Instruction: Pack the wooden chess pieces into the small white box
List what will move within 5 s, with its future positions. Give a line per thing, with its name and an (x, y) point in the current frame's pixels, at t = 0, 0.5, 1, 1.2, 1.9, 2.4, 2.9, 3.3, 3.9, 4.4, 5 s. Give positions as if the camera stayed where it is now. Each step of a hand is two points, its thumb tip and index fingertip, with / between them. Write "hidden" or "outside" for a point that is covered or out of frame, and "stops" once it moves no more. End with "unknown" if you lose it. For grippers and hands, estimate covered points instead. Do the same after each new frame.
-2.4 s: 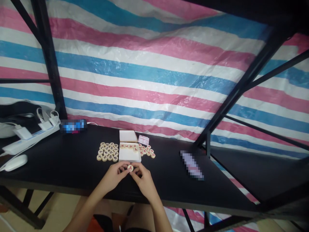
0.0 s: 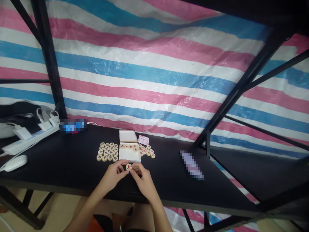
round wooden chess piece with red character: (128, 167) (133, 151) stops
round wooden chess piece with red character: (153, 155) (153, 155) (153, 155) (153, 155) (152, 156) (133, 164) (130, 164) stops
left hand: (128, 171)/(129, 163) (127, 169)/(130, 161) (127, 170)/(131, 165) (127, 170)/(131, 165) (126, 169)/(130, 163) (130, 168)/(132, 167) (128, 166)/(132, 167) (129, 166)/(131, 171) stops
right hand: (131, 170)/(129, 169) (135, 154)/(134, 151) (133, 151)/(133, 151) (132, 150)/(133, 151) (154, 159)/(154, 156) (135, 167)/(133, 161) (129, 168)/(127, 164) (132, 166)/(128, 164) (132, 165)/(128, 163) (132, 166)/(128, 163) (131, 167)/(127, 164)

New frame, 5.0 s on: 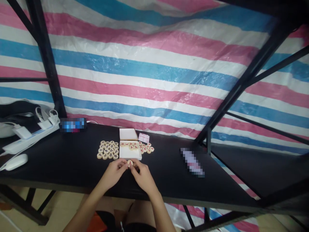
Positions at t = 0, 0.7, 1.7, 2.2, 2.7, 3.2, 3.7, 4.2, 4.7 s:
round wooden chess piece with red character: (130, 163) (130, 163) (128, 165) (129, 165) (129, 166) (133, 161) (127, 149) (130, 148) (130, 148)
left hand: (130, 164)/(130, 167) (130, 165)/(132, 165) (128, 167)/(130, 161) (128, 164)/(131, 162) (128, 165)/(131, 163) (124, 164)/(128, 159) (125, 166)/(129, 162) stops
right hand: (131, 165)/(127, 162) (132, 166)/(128, 165) (132, 169)/(128, 166) (130, 169)/(128, 164) (130, 170)/(128, 164) (134, 163)/(133, 158) (129, 149)/(127, 151) (147, 151)/(144, 147) (145, 158)/(145, 157)

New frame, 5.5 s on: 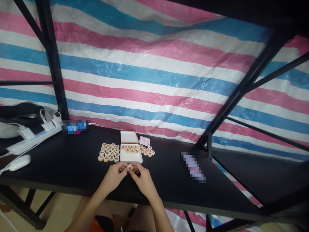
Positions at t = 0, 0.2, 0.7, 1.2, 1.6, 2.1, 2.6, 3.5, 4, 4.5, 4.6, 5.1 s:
round wooden chess piece with red character: (129, 168) (130, 167) (131, 167) (131, 168) (131, 168) (132, 168) (132, 168) (132, 167) (124, 150) stops
right hand: (130, 171)/(128, 166) (132, 168)/(128, 165) (135, 167)/(129, 165) (133, 168)/(129, 167) (134, 167)/(130, 166) (134, 168)/(130, 167) (134, 167)/(130, 166) (133, 168)/(131, 167) (124, 150)/(124, 150) (126, 149)/(127, 151) (126, 151)/(126, 150) (124, 151)/(122, 150)

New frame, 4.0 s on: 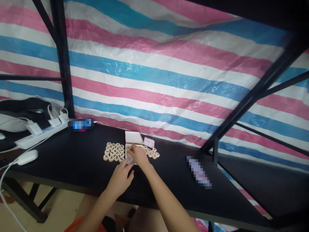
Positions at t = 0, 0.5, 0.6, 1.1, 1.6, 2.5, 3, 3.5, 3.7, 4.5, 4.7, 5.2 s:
round wooden chess piece with red character: (157, 155) (157, 155) (157, 155) (157, 155) (158, 153) hidden hidden (142, 158) (141, 168) stops
left hand: (131, 171)/(135, 164) (132, 171)/(135, 168) (132, 170)/(136, 168) (131, 170)/(136, 168) (130, 169)/(134, 165) (131, 170)/(135, 166) (131, 169)/(134, 166) (130, 169)/(134, 167) (129, 169)/(132, 169) (136, 168)/(137, 172) stops
right hand: (129, 150)/(129, 150) (130, 149)/(131, 151) (130, 151)/(130, 150) (129, 151)/(127, 150) (161, 157)/(155, 150) (137, 158)/(136, 159) (135, 157)/(132, 155) (140, 160)/(138, 153) (140, 171)/(137, 164) (138, 173)/(136, 165) (139, 172)/(135, 165) (140, 171)/(135, 164)

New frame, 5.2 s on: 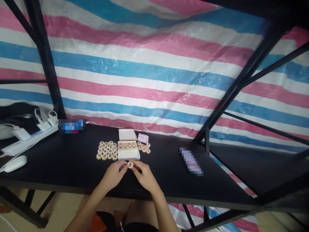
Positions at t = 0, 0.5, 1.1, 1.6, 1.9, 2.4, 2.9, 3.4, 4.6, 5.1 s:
round wooden chess piece with red character: (130, 165) (130, 165) (130, 165) (129, 166) (132, 160) (135, 153) stops
round wooden chess piece with red character: (148, 151) (148, 151) (148, 151) (148, 151) (148, 151) (148, 151) (147, 151) (130, 165) stops
left hand: (128, 165)/(131, 167) (128, 165)/(130, 166) (128, 168)/(130, 165) (129, 169)/(131, 166) (127, 165)/(129, 160) (125, 167)/(128, 161) (125, 168)/(130, 164) (128, 166)/(132, 166) (129, 168)/(131, 164) (128, 169)/(131, 163)
right hand: (133, 167)/(127, 161) (132, 167)/(130, 166) (132, 167)/(130, 161) (130, 171)/(130, 170) (134, 165)/(132, 164) (134, 152)/(134, 154) (149, 156)/(147, 151) (131, 168)/(129, 163) (129, 165)/(129, 168) (130, 165)/(130, 168)

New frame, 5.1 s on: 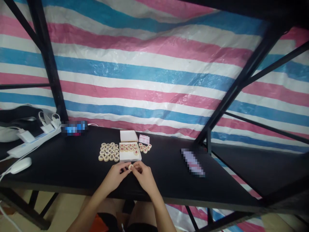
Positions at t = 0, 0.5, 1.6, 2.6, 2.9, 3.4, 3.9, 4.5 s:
round wooden chess piece with red character: (130, 167) (131, 166) (131, 152) stops
round wooden chess piece with red character: (145, 151) (145, 151) hidden (146, 152) (146, 158) (131, 166) stops
right hand: (132, 167)/(132, 169) (132, 166)/(131, 168) (132, 153)/(131, 153) (148, 158)/(145, 152) (147, 160)/(145, 159) (133, 169)/(130, 164) stops

